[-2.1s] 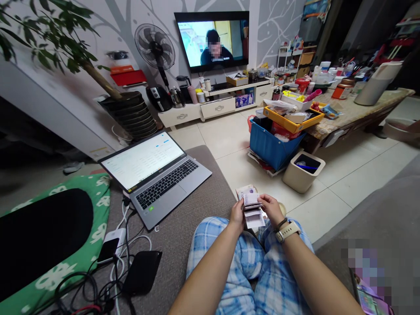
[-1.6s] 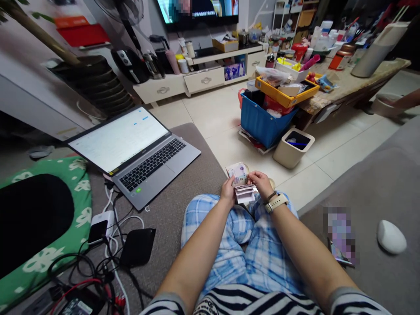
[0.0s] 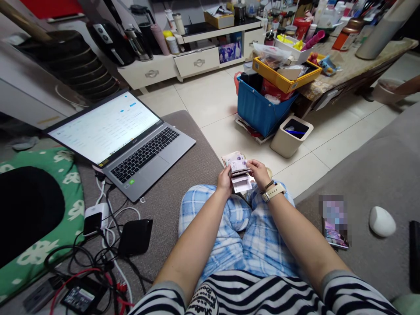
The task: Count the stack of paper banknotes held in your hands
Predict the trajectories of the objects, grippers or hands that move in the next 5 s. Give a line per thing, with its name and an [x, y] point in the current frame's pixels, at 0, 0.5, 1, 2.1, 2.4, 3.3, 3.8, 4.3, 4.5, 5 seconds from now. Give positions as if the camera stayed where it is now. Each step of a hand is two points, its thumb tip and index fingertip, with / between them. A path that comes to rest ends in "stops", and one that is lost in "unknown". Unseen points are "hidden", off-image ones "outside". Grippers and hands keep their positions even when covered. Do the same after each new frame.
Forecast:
right hand: [245, 162]/[247, 167] [241, 166]/[248, 167] [246, 161]/[248, 167] [245, 161]/[246, 154] [247, 158]/[248, 161] [243, 163]/[246, 167] [244, 164]/[246, 167] [243, 168]/[245, 162] [241, 173]/[244, 156] [242, 176]/[241, 156]

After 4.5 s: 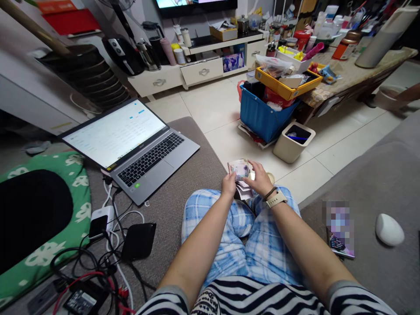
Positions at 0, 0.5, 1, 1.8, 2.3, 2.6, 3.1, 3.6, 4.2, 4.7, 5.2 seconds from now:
stack of paper banknotes: [242, 177] [244, 179] [247, 184] [247, 184] [246, 181] [246, 179] [241, 177] stops
left hand: [237, 170]/[238, 172] [242, 172]/[243, 172] [246, 178]/[245, 178] [247, 178]/[247, 178] [244, 174]/[245, 174] [243, 175]/[243, 173] [240, 173]/[240, 171] [235, 171]/[236, 170] [239, 175]/[241, 173] [236, 172]/[239, 172] [234, 171]/[238, 171]
right hand: [244, 178]/[247, 161] [246, 180]/[245, 161] [248, 177]/[248, 171] [252, 171]/[249, 171] [251, 167]/[255, 165] [248, 168]/[253, 172] [250, 170]/[250, 174] [247, 175]/[242, 172] [248, 165]/[251, 174] stops

